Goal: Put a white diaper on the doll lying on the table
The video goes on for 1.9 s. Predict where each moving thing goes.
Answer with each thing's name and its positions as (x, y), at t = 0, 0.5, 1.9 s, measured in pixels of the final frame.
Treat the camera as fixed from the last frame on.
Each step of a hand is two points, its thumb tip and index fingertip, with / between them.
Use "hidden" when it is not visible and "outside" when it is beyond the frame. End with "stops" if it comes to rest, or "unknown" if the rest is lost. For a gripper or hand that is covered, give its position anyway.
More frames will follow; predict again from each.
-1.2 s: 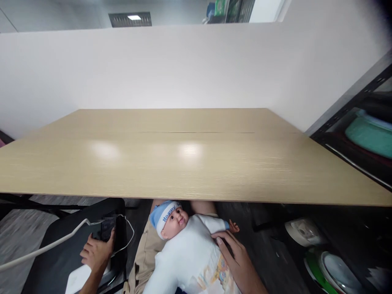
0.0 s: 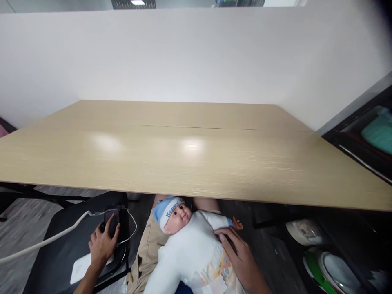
left hand: (117, 224)/(112, 215) (121, 222)/(113, 213) (111, 231)/(110, 229)
right hand: (221, 234)/(215, 233) (221, 233)/(215, 234) (228, 253)/(225, 252)

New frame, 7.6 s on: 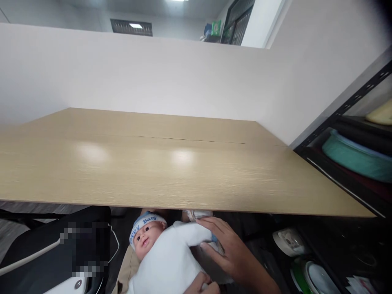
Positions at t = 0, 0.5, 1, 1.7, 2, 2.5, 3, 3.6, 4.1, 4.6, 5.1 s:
baby doll in white outfit: hidden (165, 271) (174, 271) (186, 207) (185, 191) (181, 163) (180, 147) (181, 140) stops
white diaper with orange print: (207, 243) (216, 264) (216, 264) (216, 264) (216, 264) hidden hidden hidden hidden hidden hidden
right hand: (205, 243)/(197, 225) (184, 240)/(180, 234) (215, 237)/(202, 221) (214, 187)/(217, 185) (210, 174)/(212, 171) (200, 152)/(204, 149) (196, 138)/(200, 136) (195, 133)/(197, 131) (209, 139)/(211, 133) (211, 138)/(211, 137) (213, 138)/(212, 137)

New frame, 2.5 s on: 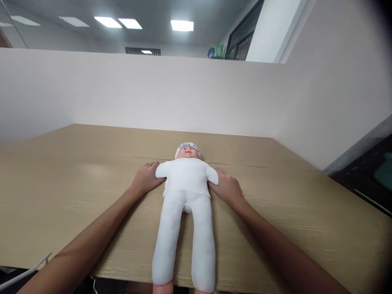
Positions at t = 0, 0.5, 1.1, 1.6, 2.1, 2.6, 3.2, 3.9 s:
baby doll in white outfit: (187, 194) (185, 170) (186, 161) stops
left hand: (165, 175)/(159, 172) (166, 158)/(162, 154) (168, 152)/(164, 146) (154, 157)/(149, 145) (150, 154)/(149, 152) (149, 151)/(146, 149) (149, 151)/(148, 153) (148, 152)/(147, 153)
right hand: (211, 180)/(215, 176) (205, 160)/(209, 158) (203, 154)/(205, 151) (220, 161)/(222, 155) (222, 160)/(222, 159) (225, 161)/(224, 159) stops

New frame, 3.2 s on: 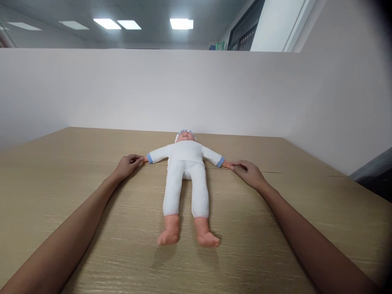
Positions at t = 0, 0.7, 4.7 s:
baby doll in white outfit: (186, 166) (186, 166) (184, 174)
right hand: (231, 166)/(231, 165) (231, 166)/(231, 166) outside/(169, 262)

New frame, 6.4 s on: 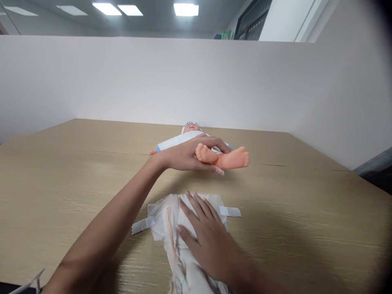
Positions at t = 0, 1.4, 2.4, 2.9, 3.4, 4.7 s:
baby doll in white outfit: (193, 149) (188, 144) (194, 153) (193, 159) stops
white diaper with orange print: (189, 241) (192, 197) stops
left hand: (223, 176)/(229, 159) (214, 162)/(221, 146) (194, 191)/(199, 167) (161, 194)/(180, 187) (151, 193)/(182, 185) (163, 198)/(182, 180)
right hand: (180, 228)/(178, 201) (190, 164)/(187, 161) (214, 176)/(204, 166) (223, 183)/(207, 185) (221, 184)/(208, 185) (217, 202)/(200, 186)

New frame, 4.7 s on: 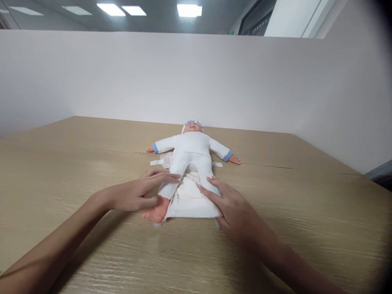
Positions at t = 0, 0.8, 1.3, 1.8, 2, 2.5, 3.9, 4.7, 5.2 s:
white diaper with orange print: (191, 196) (194, 161) (193, 157) (193, 158) (192, 159) (190, 160) stops
left hand: (158, 199)/(180, 181) (181, 142)/(176, 152) (185, 135)/(184, 146) unknown
right hand: (217, 206)/(199, 187) (212, 151)/(211, 160) unknown

